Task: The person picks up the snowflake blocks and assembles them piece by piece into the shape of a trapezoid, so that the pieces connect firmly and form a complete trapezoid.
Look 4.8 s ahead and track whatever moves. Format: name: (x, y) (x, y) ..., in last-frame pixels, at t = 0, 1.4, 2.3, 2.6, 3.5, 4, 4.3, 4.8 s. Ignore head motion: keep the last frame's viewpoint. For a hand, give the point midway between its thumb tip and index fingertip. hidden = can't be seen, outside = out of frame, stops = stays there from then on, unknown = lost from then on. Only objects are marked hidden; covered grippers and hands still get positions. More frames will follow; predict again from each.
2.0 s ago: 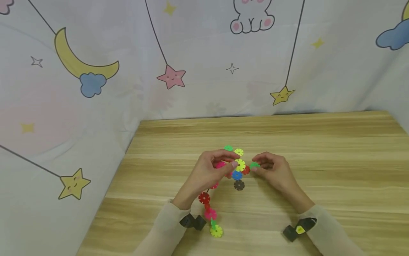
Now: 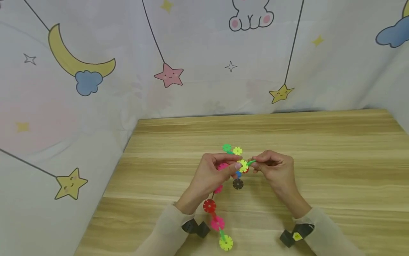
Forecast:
multicolored snowflake block chain: (218, 189) (210, 190) (209, 193) stops
green snowflake block: (251, 163) (241, 164) (241, 165) (240, 164) (238, 162) (238, 163) (239, 164) (239, 166)
red snowflake block: (246, 171) (246, 171) (244, 169) (245, 170) (249, 164) (249, 162) (248, 163) (246, 165)
right hand: (246, 162) (241, 159) (238, 167) (239, 167) (244, 160) (245, 154) (245, 155) (243, 158)

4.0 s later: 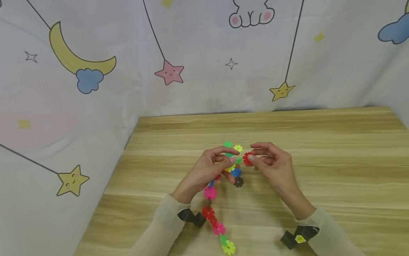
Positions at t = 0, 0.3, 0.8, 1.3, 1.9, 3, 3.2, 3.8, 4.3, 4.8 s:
multicolored snowflake block chain: (210, 193) (210, 193) (208, 190) (208, 189) (206, 195) (217, 207) (220, 208) (223, 207) (226, 206) (237, 208)
green snowflake block: (238, 161) (239, 161) (239, 164) hidden hidden (228, 161) (228, 161) (227, 159) (228, 158) (234, 159)
red snowflake block: (249, 159) (248, 160) (246, 163) (244, 158) (238, 164) (233, 156) (233, 155) (232, 152) (230, 151) (235, 151)
brown snowflake block: (238, 182) (238, 182) (238, 182) (238, 182) (238, 182) (241, 178) (241, 170) (246, 161) (243, 158) (241, 159)
left hand: (234, 156) (235, 157) (236, 157) (233, 154) (231, 158) (229, 153) (229, 152) (227, 150) (227, 148) (231, 149)
right hand: (245, 152) (245, 153) (243, 156) (243, 153) (236, 161) (235, 177) (236, 170) (244, 160) (243, 158) (240, 160)

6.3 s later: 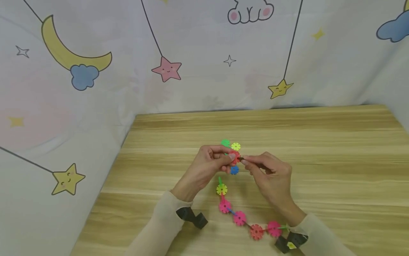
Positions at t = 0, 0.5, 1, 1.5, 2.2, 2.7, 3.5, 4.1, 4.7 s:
multicolored snowflake block chain: (239, 218) (239, 218) (239, 218) (239, 218) (232, 217) (228, 214) (234, 215) (235, 215) (232, 212)
green snowflake block: (220, 181) (220, 181) (220, 181) (226, 178) (234, 175) (237, 171) (241, 168) (240, 169) (231, 158)
red snowflake block: (234, 157) (235, 156) (240, 162) (243, 159) (243, 159) (245, 157) (241, 159) (240, 159) (226, 158)
brown snowflake block: (242, 159) (244, 159) (249, 170) (251, 167) (251, 167) (252, 165) (247, 169) (247, 169) (233, 168)
left hand: (231, 155) (232, 154) (235, 156) (218, 180) (229, 172) (234, 170) (237, 169) (237, 166) (228, 162)
right hand: (240, 160) (243, 156) (240, 159) (242, 155) (243, 155) (243, 152) (240, 155) (239, 157) (242, 148)

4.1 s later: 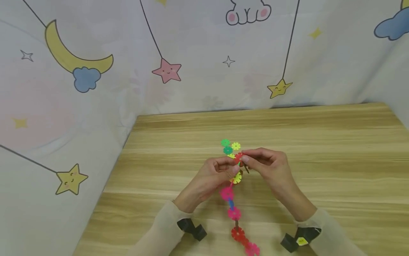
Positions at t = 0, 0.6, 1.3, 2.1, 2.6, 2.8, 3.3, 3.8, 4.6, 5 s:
multicolored snowflake block chain: (235, 213) (231, 210) (226, 193) (225, 186) (231, 189) (234, 187) (242, 180) (233, 181) (227, 175) (219, 180)
green snowflake block: (239, 168) (230, 157) (218, 144) (213, 140) (218, 143) hidden hidden hidden (211, 138) (212, 137)
red snowflake block: (240, 159) (226, 158) (220, 134) (213, 130) (219, 133) (218, 132) (221, 136) (220, 133) (211, 130) (214, 130)
brown snowflake block: (246, 168) (233, 167) (226, 143) (221, 137) (225, 140) (227, 140) (231, 141) (227, 139) (218, 136) (221, 137)
yellow snowflake block: (236, 146) (236, 146) (236, 146) (238, 140) (234, 145) (235, 144) (237, 143) (235, 144) (226, 141) (225, 145)
left hand: (237, 165) (227, 161) (218, 132) (212, 128) (217, 130) (218, 131) (224, 135) (222, 133) (220, 135) (217, 129)
right hand: (238, 156) (242, 147) (230, 145) (234, 138) (231, 143) (231, 143) (233, 142) (234, 142) (235, 137) (233, 147)

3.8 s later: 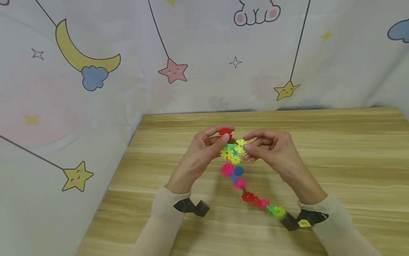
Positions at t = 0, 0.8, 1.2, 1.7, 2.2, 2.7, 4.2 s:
multicolored snowflake block chain: (239, 183) (233, 177) (225, 182) (226, 182) (227, 183) (228, 182) (227, 176)
red snowflake block: (226, 134) (217, 131) (220, 130) (220, 131) (220, 131) (219, 130) (212, 127)
brown snowflake block: (233, 140) (224, 137) (227, 138) hidden hidden hidden hidden
yellow snowflake block: (241, 146) (232, 142) (232, 147) (232, 147) (233, 147) (231, 146) (227, 137)
blue snowflake block: (238, 171) (238, 171) (238, 171) (237, 169) (241, 169) (237, 160) (238, 144)
left hand: (228, 134) (225, 136) (223, 130) (223, 131) (224, 131) (222, 129) (217, 126)
right hand: (240, 143) (241, 139) (238, 148) (230, 165) (232, 166) (232, 159) (236, 143)

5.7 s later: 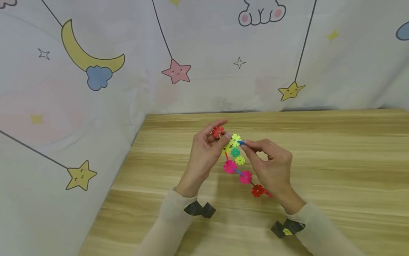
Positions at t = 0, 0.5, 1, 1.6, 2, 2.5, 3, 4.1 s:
multicolored snowflake block chain: (245, 177) (234, 180) (226, 179) (225, 177) (227, 179) stops
yellow snowflake block: (235, 140) (231, 141) (226, 141) (226, 142) (228, 144) (227, 144) (227, 144) (226, 141)
blue snowflake block: (242, 143) (238, 148) (233, 148) (232, 150) (234, 152) (233, 152) stops
right hand: (239, 146) (233, 151) (236, 148) (239, 154) (235, 158) (239, 161) (242, 155) (240, 151)

